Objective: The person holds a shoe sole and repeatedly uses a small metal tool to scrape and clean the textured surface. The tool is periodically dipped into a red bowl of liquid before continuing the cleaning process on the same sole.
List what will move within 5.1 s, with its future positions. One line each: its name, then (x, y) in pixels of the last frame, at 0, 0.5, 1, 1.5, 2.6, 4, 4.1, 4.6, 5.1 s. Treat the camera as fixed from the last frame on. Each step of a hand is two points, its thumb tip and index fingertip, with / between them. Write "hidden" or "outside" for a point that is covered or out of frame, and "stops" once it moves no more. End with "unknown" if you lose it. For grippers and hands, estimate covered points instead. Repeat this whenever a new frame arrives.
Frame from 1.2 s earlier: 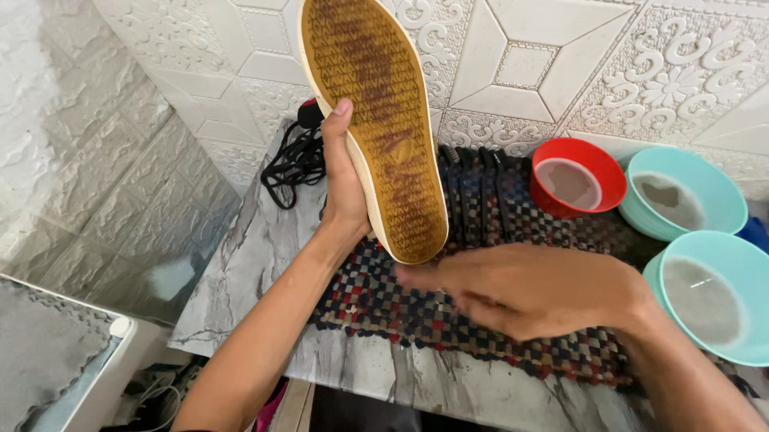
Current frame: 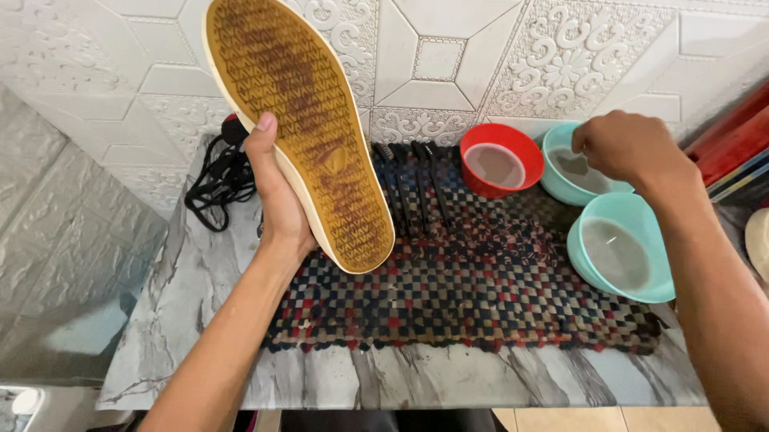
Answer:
small thin metal pick: hidden hidden (366, 223) hidden (359, 217) (381, 212) (377, 213) (381, 207) (384, 200)
left hand: (267, 125)/(317, 109) (274, 129)/(318, 118) (279, 128)/(321, 116) (278, 129)/(320, 117) (256, 125)/(304, 109) (259, 126)/(294, 112) (260, 127)/(294, 111) (262, 129)/(296, 112) (269, 135)/(302, 118)
right hand: (599, 156)/(578, 158) (516, 168)/(490, 160) (399, 229)/(378, 218) (379, 240)/(363, 228) (380, 226)/(369, 218) (391, 210)/(387, 216) (390, 213)/(378, 217) (380, 211)/(374, 222) (379, 248)/(379, 251)

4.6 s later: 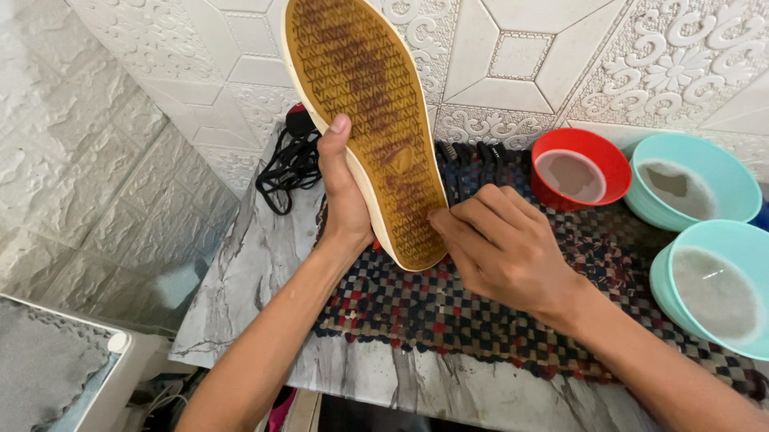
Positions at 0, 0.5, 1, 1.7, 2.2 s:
sneaker with brown rubber sole: (374, 124) (373, 132) (379, 128) (388, 132) (385, 126)
small thin metal pick: (442, 210) (447, 204) (451, 198) (504, 189) (546, 183)
left hand: (333, 122)/(366, 107) (338, 129)/(371, 113) (345, 128)/(386, 116) (351, 132)/(392, 117) (350, 131)/(386, 116)
right hand: (441, 215)/(433, 225) (435, 253)/(435, 255) (459, 207)/(458, 193) (456, 232)/(449, 231) (581, 191)/(556, 184)

